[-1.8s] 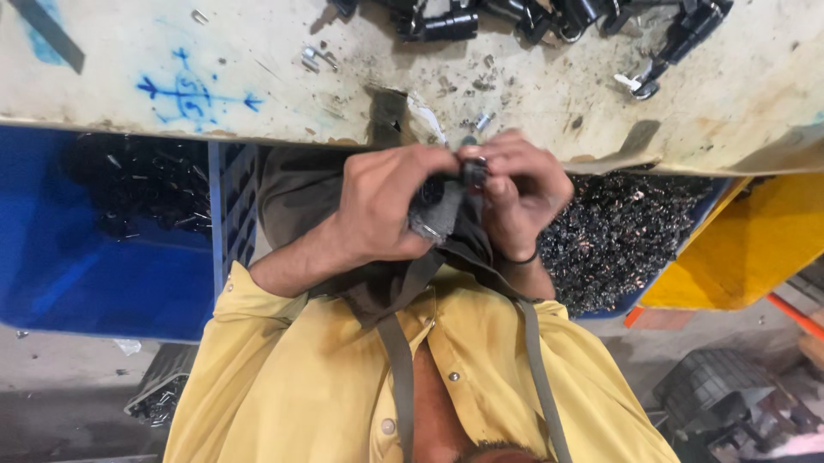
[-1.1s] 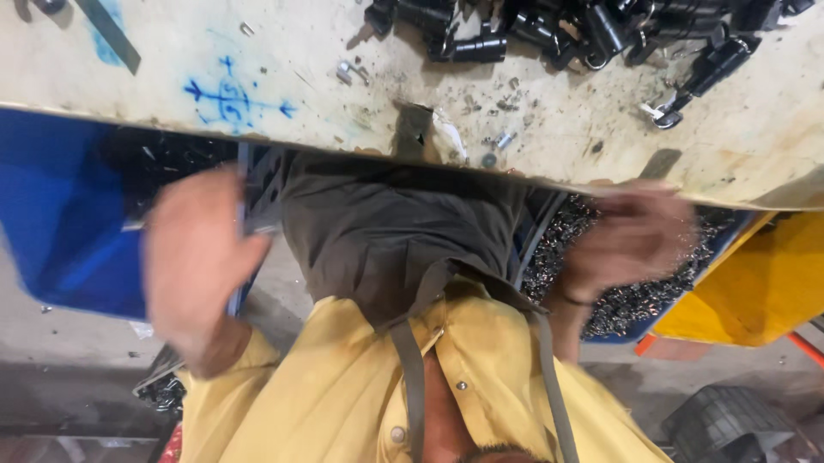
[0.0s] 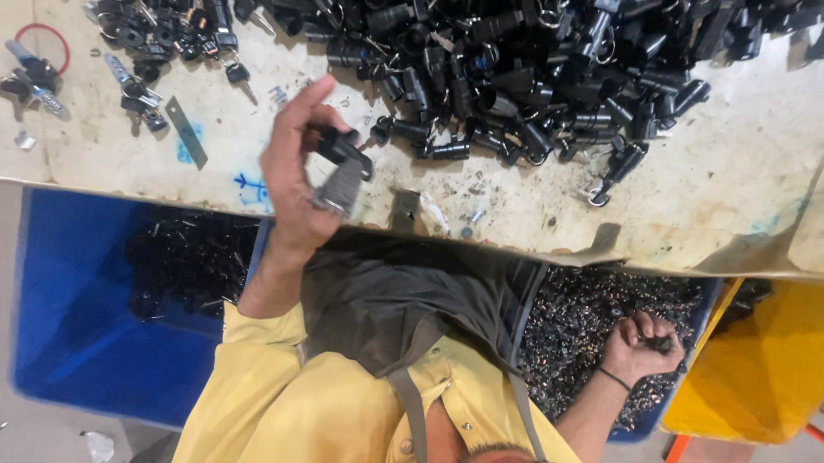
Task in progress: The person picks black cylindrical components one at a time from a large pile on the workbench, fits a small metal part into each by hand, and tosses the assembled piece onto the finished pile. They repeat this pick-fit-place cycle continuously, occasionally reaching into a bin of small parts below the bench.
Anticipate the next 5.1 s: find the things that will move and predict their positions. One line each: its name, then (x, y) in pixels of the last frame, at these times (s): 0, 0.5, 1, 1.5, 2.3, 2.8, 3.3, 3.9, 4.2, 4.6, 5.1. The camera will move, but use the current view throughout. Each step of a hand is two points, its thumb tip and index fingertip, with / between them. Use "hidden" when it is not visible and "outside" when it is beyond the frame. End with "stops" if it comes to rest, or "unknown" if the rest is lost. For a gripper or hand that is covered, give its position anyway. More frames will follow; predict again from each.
black cylindrical lock housing: (342, 149) (405, 193) (448, 253) (450, 251) (441, 282) hidden hidden hidden hidden hidden hidden
black cylindrical lock housing: hidden hidden hidden hidden hidden hidden hidden (442, 214) (441, 211) (427, 265) hidden
handful of small metal inserts: (654, 342) (521, 273) (498, 250) (496, 270) (499, 253) (501, 243) (499, 252) (503, 222) (499, 230) (480, 277) (489, 267)
left hand: (363, 150)/(329, 88) (402, 210)/(408, 172) (452, 259)/(453, 236) (475, 260)/(481, 210) (439, 304)/(472, 228) (328, 271)/(321, 217) unknown
right hand: (693, 326)/(680, 326) (537, 248)/(530, 234) (516, 234)/(498, 215) (521, 261)/(514, 256) (448, 279)/(452, 266) (483, 259)/(470, 234) (525, 232)/(498, 232) (523, 212)/(516, 205) (521, 230)/(519, 224) (483, 281)/(500, 275) (442, 297)/(434, 285)

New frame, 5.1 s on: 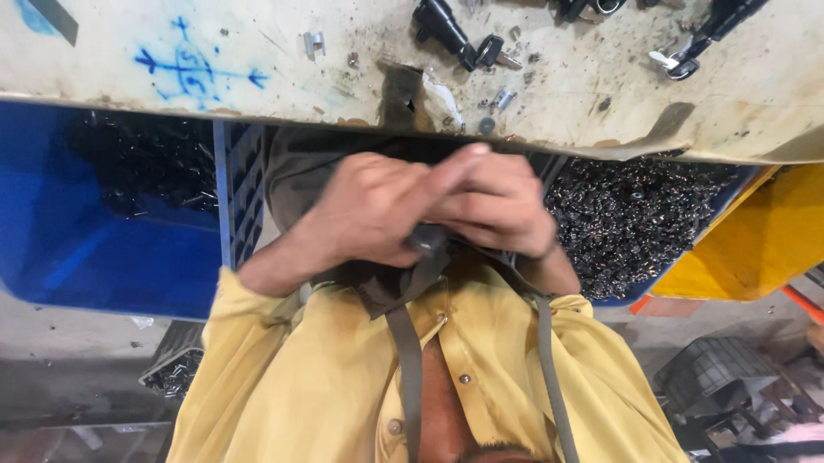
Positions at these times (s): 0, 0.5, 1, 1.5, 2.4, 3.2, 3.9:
black cylindrical lock housing: (444, 28) (444, 28) (362, 157) (415, 158) hidden hidden hidden
black cylindrical lock housing: hidden hidden hidden hidden outside (424, 184) (437, 196)
handful of small metal inserts: (512, 182) (520, 166) (518, 160) (577, 151) (471, 148) (488, 176) (498, 185)
left hand: (414, 232)/(461, 144) (387, 104)/(430, 45) (415, 177)/(400, 138) (436, 161)/(432, 133) outside (457, 188)/(448, 160) (463, 202)/(455, 172)
right hand: (449, 221)/(439, 207) (554, 143)/(519, 139) (544, 153)/(524, 124) (574, 124)/(588, 117) (486, 113)/(464, 99) (475, 187)/(472, 147) (459, 215)/(476, 178)

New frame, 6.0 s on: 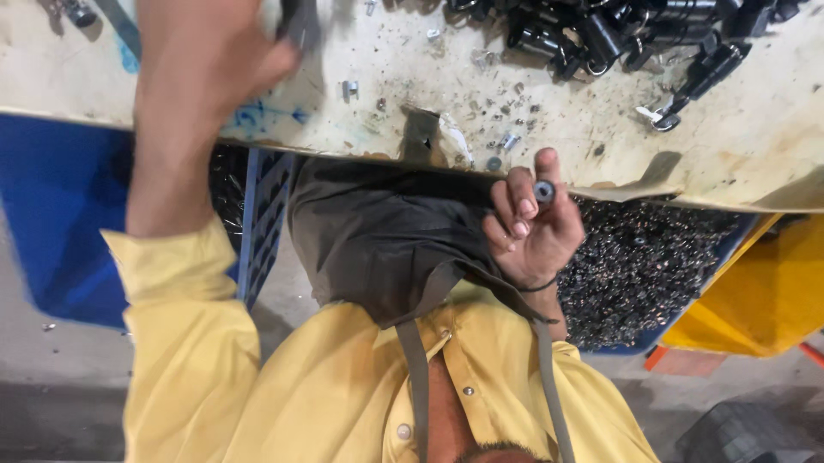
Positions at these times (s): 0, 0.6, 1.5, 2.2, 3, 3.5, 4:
black cylindrical lock housing: hidden (438, 217) (405, 193) (451, 239) hidden hidden hidden
handful of small metal inserts: (542, 193) (494, 229) (496, 187) hidden hidden (514, 191) (508, 192)
left hand: (272, 37)/(277, 8) (463, 236)/(456, 200) (441, 199)/(438, 174) (455, 263)/(492, 168) (400, 274)/(439, 179) unknown
right hand: (569, 185)/(542, 162) (505, 239)/(523, 223) (525, 184)/(497, 166) (466, 241)/(468, 232) (436, 253)/(413, 242) (548, 183)/(503, 177) (536, 197)/(512, 170)

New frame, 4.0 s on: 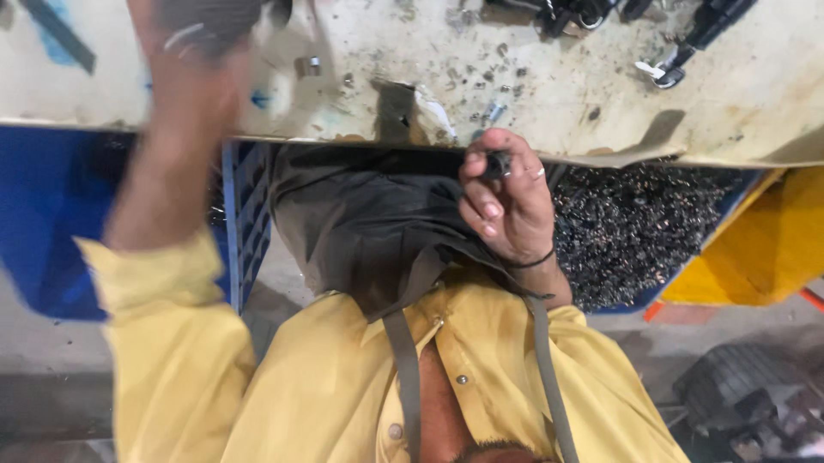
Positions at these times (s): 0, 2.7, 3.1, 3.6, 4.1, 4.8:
black cylindrical lock housing: hidden hidden (367, 182) (456, 217) hidden hidden
handful of small metal inserts: hidden (718, 244) (730, 243) (542, 211) hidden hidden
left hand: (346, 26)/(335, 27) outside (429, 198)/(398, 157) (469, 234)/(487, 193) (435, 259)/(501, 167) (406, 272)/(478, 176)
right hand: (526, 169)/(499, 140) (792, 219)/(789, 195) (795, 217)/(791, 203) (569, 217)/(567, 202) (469, 241)/(473, 225) (444, 235)/(439, 231)

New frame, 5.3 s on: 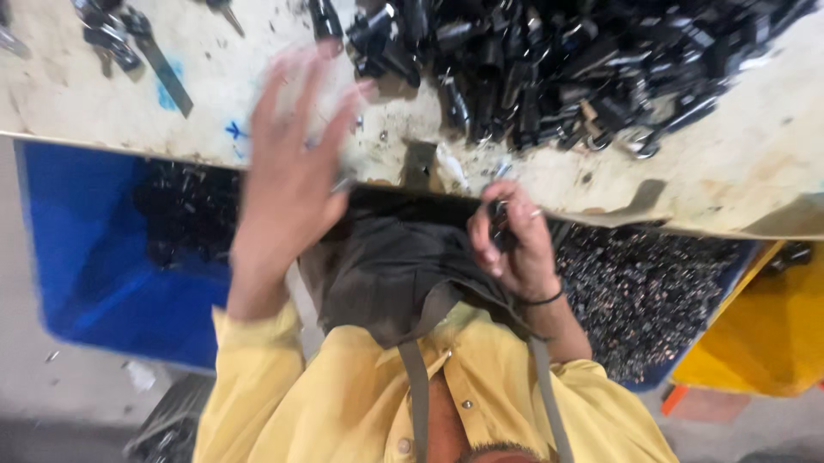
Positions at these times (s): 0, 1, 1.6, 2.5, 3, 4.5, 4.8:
black cylindrical lock housing: (324, 19) (461, 239) hidden hidden hidden hidden hidden
black cylindrical lock housing: hidden outside outside outside (455, 222) hidden hidden
handful of small metal inserts: (500, 221) hidden (542, 184) (521, 196) (509, 212) (486, 190) (528, 201)
left hand: (336, 163)/(356, 86) (469, 244)/(507, 174) (265, 218)/(227, 134) (316, 33)/outside (477, 237)/(481, 206) (291, 25)/outside outside
right hand: (526, 199)/(501, 197) (473, 236)/(479, 225) (555, 171)/(539, 154) (550, 192)/(527, 169) (527, 226)/(521, 207) (502, 188)/(478, 167) (551, 195)/(537, 167)

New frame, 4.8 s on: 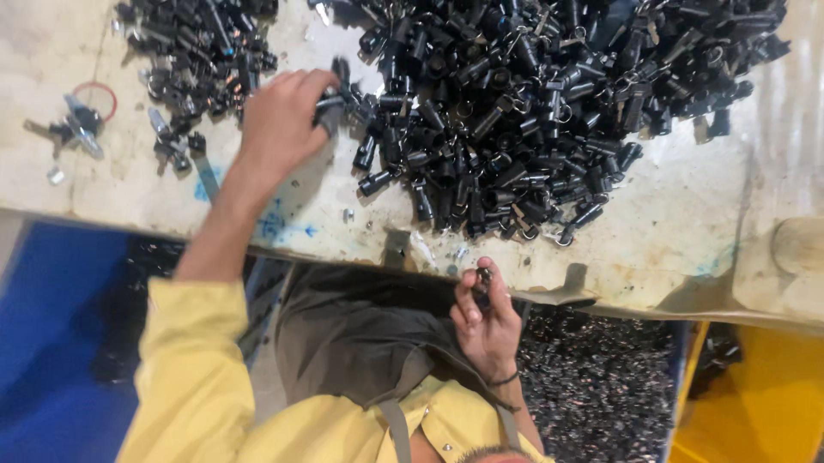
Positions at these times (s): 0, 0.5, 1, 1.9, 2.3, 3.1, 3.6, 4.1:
black cylindrical lock housing: (330, 100) (393, 236) (438, 309) hidden hidden hidden hidden hidden
black cylindrical lock housing: (341, 72) (324, 175) (324, 175) (324, 175) (324, 175) (353, 260) (427, 324) hidden
handful of small metal inserts: (482, 286) (494, 276) hidden hidden hidden (451, 299) hidden hidden
left hand: (336, 110)/(341, 81) (420, 236)/(408, 212) (444, 324)/(470, 262) (423, 331)/(453, 259) (324, 324)/(333, 259) (366, 269)/(363, 263) (423, 354)/(458, 274) (307, 306)/(294, 249)
right hand: (498, 279)/(485, 259) (521, 271)/(508, 248) (443, 314)/(451, 304) (428, 317)/(432, 306) (489, 305)/(497, 283) (476, 295)/(456, 290) (440, 342)/(443, 324) (556, 312)/(569, 300)

